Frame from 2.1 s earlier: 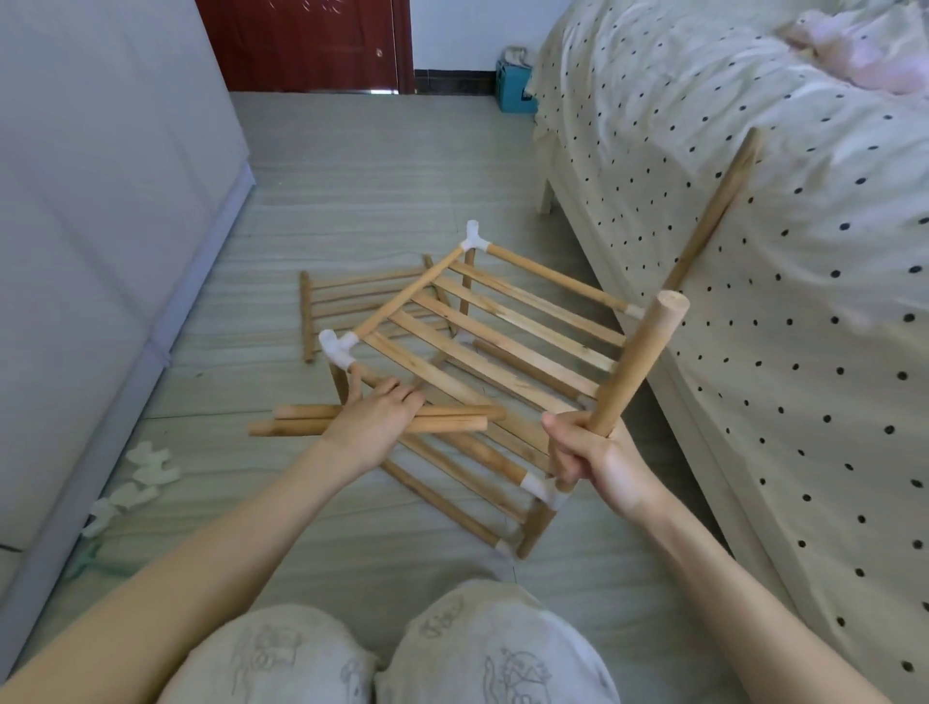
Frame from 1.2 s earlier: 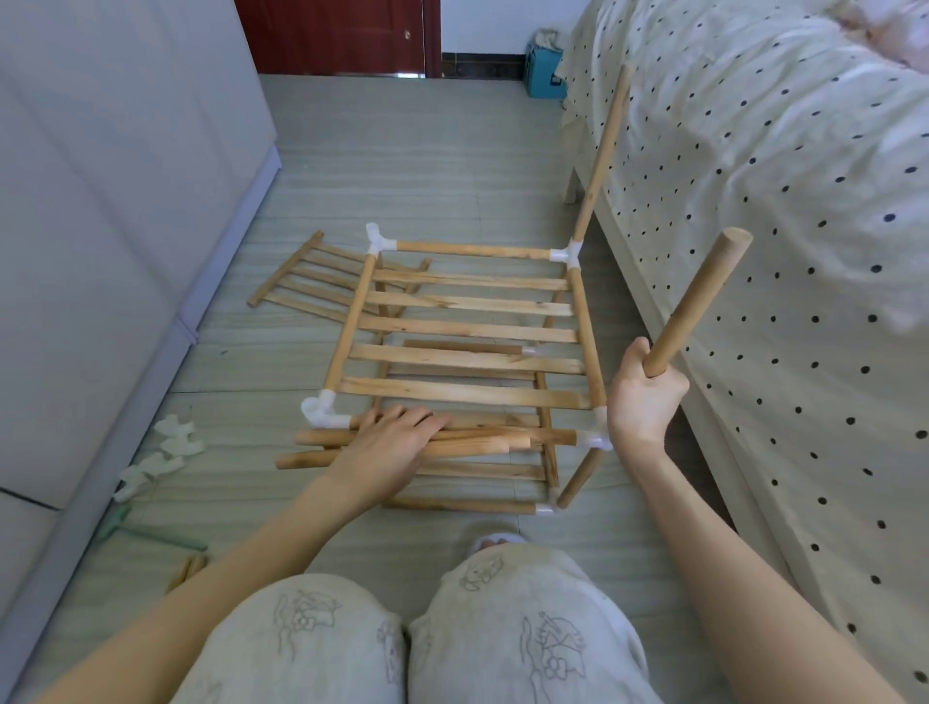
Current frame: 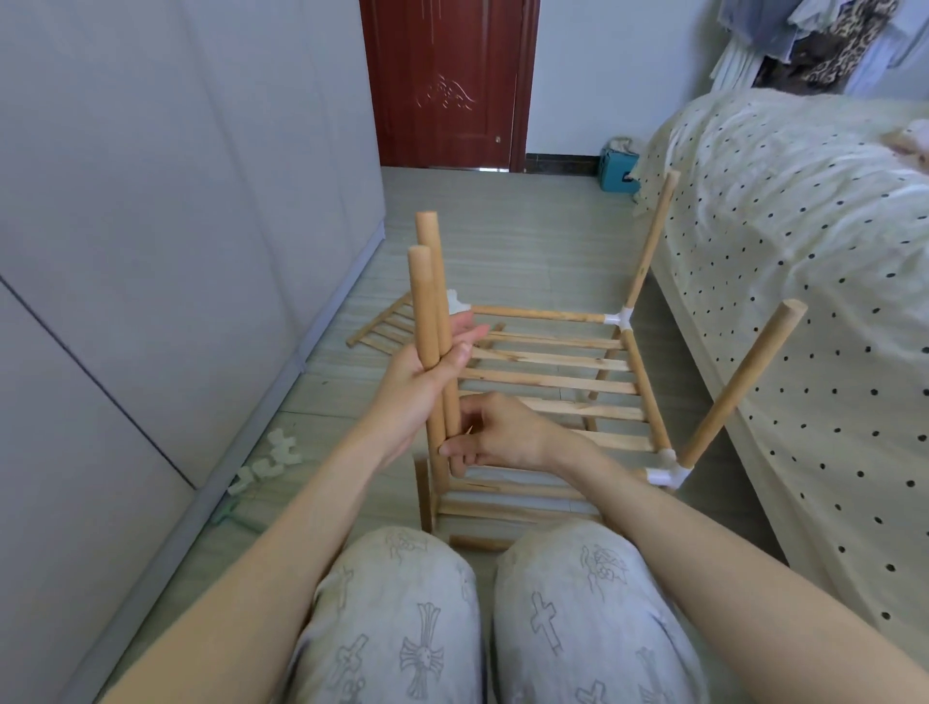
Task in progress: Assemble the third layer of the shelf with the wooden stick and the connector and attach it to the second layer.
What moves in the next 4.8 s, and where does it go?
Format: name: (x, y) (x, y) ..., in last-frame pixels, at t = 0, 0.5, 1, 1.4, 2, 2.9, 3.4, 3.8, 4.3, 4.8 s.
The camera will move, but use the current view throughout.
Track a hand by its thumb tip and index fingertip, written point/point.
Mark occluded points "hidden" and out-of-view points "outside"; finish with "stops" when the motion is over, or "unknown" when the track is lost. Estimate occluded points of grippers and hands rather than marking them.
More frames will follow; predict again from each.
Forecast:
wooden slatted shelf frame: (544, 399) (544, 399) (544, 399) (544, 399) (606, 396) (501, 395) stops
round wooden stick: (441, 341) (470, 328) (424, 341) (433, 361) (644, 412) (695, 361) stops
round wooden stick: (430, 370) (373, 460) (390, 475) (386, 469) (471, 435) (445, 490) (452, 454) (310, 369) (325, 363) (357, 372)
left hand: (471, 344)/(483, 321) (390, 452)/(388, 415) (406, 462)/(397, 433) (409, 465)/(407, 435) (494, 432)/(548, 402) (459, 478)/(518, 444) (491, 442)/(503, 420) (335, 333)/(336, 365) (348, 331)/(356, 369) (377, 345)/(379, 380)
right hand: (441, 449)/(447, 442) (426, 400)/(423, 402) (413, 419)/(419, 415) (427, 438)/(431, 436) (588, 480)/(598, 494) (638, 424)/(636, 440) (636, 423)/(639, 440) (531, 446)/(530, 421) (505, 484)/(497, 434) (509, 481)/(499, 431)

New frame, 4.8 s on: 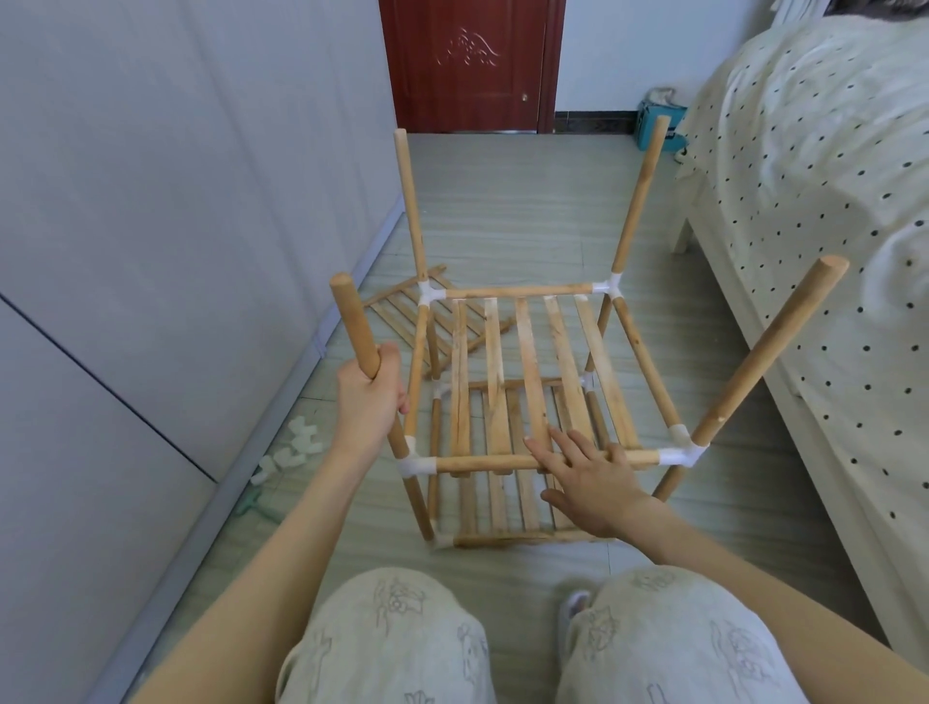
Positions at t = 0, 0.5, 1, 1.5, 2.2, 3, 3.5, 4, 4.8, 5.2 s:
wooden slatted shelf frame: (525, 389) (535, 387) (544, 386) (544, 398) stops
round wooden stick: (372, 366) (377, 360) (378, 350) stops
white plastic corner connector: (263, 469) (263, 469) (263, 469) (263, 469) (263, 469) (263, 464) (218, 307) (376, 194) (359, 199) (376, 197)
left hand: (389, 342)/(392, 385) (418, 392)/(411, 391) (392, 381)/(398, 381) (400, 376)/(399, 370) (273, 515)/(275, 488) (260, 468)/(256, 462) (181, 293)/(190, 299) (343, 169)/(338, 186) (346, 207)/(332, 154) (365, 217)/(352, 170)
right hand: (539, 486)/(527, 431) (565, 466)/(534, 432) (555, 460)/(531, 431) (524, 471)/(508, 439) (331, 508)/(327, 487) (344, 514)/(348, 490) (252, 397)/(248, 390) (394, 211)/(392, 181) (383, 208)/(364, 177) (398, 194)/(393, 150)

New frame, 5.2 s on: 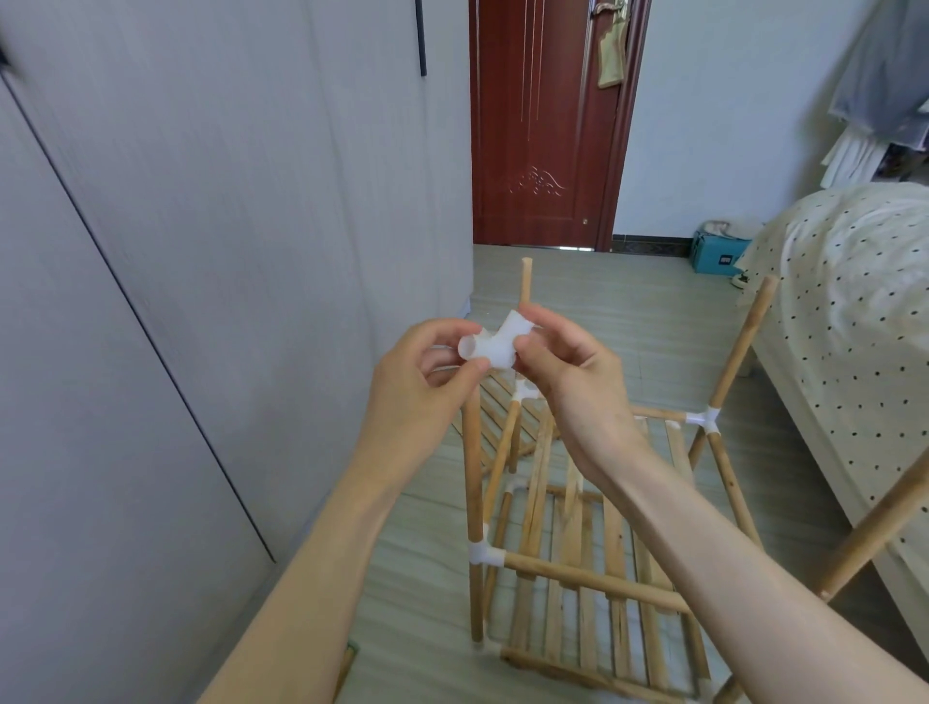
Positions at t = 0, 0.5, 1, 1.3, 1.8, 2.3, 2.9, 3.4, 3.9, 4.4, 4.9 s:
white plastic corner connector: (496, 343) (503, 350) (485, 353) (478, 357) (472, 350) (472, 353) (479, 353) (479, 363) (483, 381) stops
left hand: (487, 358)/(485, 325) (458, 338)/(469, 312) (474, 369)/(480, 344) (476, 375)/(471, 354) (479, 368)/(465, 351) (478, 373)/(464, 354) (475, 370)/(478, 354) (484, 376)/(486, 367) (479, 396)/(485, 393) (478, 401)/(475, 375) (400, 469)/(417, 462)
right hand: (513, 340)/(513, 307) (501, 356)/(490, 323) (491, 355)/(496, 322) (509, 337)/(488, 319) (495, 336)/(477, 317) (494, 340)/(473, 320) (504, 342)/(480, 322) (503, 356)/(479, 344) (501, 379)/(488, 372) (502, 385)/(490, 359) (441, 540)/(442, 548)

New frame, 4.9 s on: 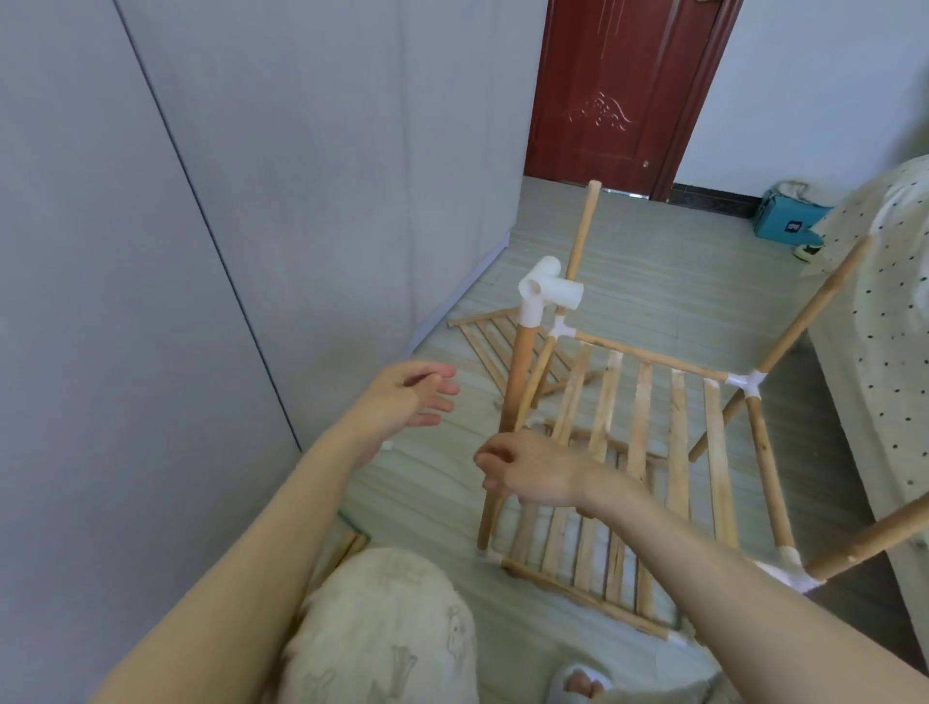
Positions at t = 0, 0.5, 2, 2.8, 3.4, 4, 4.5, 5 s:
wooden slatted shelf frame: (636, 457) (636, 457) (636, 457) (627, 456) (606, 469) (599, 492) (611, 501) (609, 495)
round wooden stick: (875, 537) (875, 537) (875, 537) outside (810, 549) (727, 583) (684, 624) (699, 630)
round wooden stick: (515, 389) (515, 389) (515, 389) (507, 389) (457, 359) (459, 346) (479, 336) (479, 334)
white plastic corner connector: (546, 289) (546, 289) (546, 289) (523, 285) (458, 258) (462, 249) (494, 240) (504, 233)
round wooden stick: hidden (300, 591) (420, 298) (746, 248) (724, 210) (704, 263) (750, 257) (720, 261)
left hand: (438, 379)/(455, 376) (314, 567)/(321, 561) (422, 261)/(434, 244) (516, 342)/(524, 340) (462, 317)/(467, 310) (466, 301)/(468, 297) (491, 293)/(483, 270) (504, 250)/(500, 217)
right hand: (473, 450)/(471, 459) (388, 534)/(393, 521) (391, 351)/(391, 361) (680, 275)/(658, 280) (662, 250)/(657, 261) (644, 271)/(639, 277) (678, 254)/(666, 265) (666, 259)/(657, 266)

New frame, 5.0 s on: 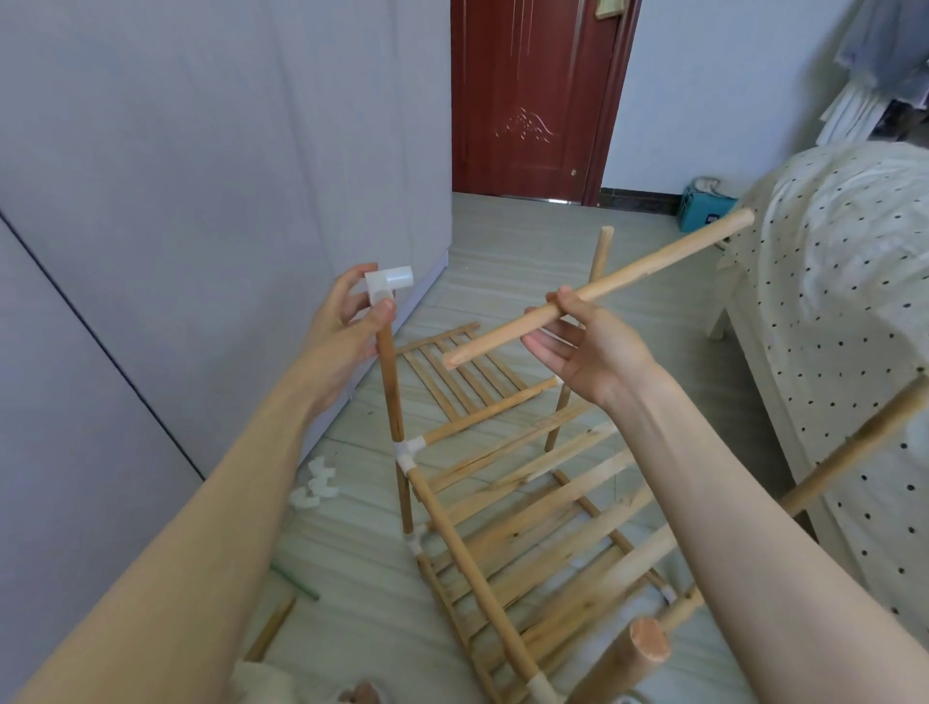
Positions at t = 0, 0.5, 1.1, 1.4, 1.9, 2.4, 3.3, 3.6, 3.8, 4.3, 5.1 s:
round wooden stick: (598, 289) (603, 286) (556, 261) (517, 232) (523, 235) (513, 233) (501, 243) (503, 244) (506, 249) (510, 241) (540, 321)
left hand: (392, 298)/(385, 264) (404, 295)/(383, 269) (405, 299)/(394, 264) (402, 301)/(394, 265) (401, 301)/(392, 266) (400, 303)/(390, 267) (405, 299)/(400, 258) (411, 279)/(395, 263) (407, 284)/(394, 265) (410, 284)/(394, 265) (393, 393)/(395, 377)
right hand: (550, 291)/(543, 299) (554, 293)/(548, 299) (524, 252)/(518, 263) (491, 222)/(483, 236) (499, 222)/(494, 238) (493, 222)/(486, 235) (481, 230)/(472, 245) (482, 233)/(474, 249) (483, 238)/(474, 252) (489, 233)/(479, 243) (521, 310)/(516, 333)

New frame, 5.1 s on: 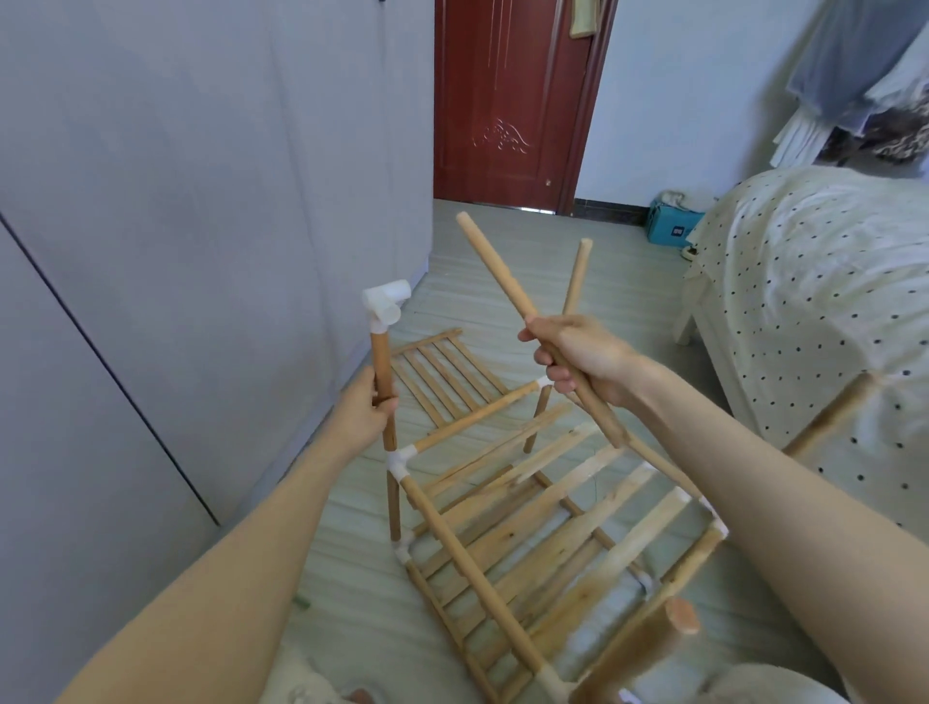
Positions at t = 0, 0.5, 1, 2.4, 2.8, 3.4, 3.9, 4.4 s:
wooden slatted shelf frame: (552, 508) (529, 531) (525, 536) (541, 500) (539, 492) (552, 446) stops
round wooden stick: (634, 653) (670, 641) (705, 637) (777, 541) (780, 526) (749, 445) (746, 461) (746, 461)
round wooden stick: (385, 392) (366, 414) (359, 432) (384, 467) (390, 457) (426, 404) (436, 402) (436, 402)
white plastic corner connector: (385, 303) (363, 316) (352, 330) (380, 372) (390, 361) (432, 316) (444, 312) (444, 312)
round wooden stick: (541, 329) (575, 380) (664, 501) (702, 531) (682, 521) (719, 497) (664, 674) (431, 581)
left hand: (395, 399)/(397, 383) (378, 424)/(376, 419) (375, 471)/(378, 464) (414, 535)/(403, 512) (420, 532)/(414, 512) (446, 474)/(431, 457) (427, 536)/(421, 507) (358, 547)/(361, 559)
right hand: (524, 320)/(518, 341) (554, 372)/(552, 392) (631, 490)/(635, 510) (676, 540)/(678, 543) (658, 521)/(664, 539) (698, 498)/(684, 502) (650, 661)/(647, 664) (425, 584)/(415, 583)

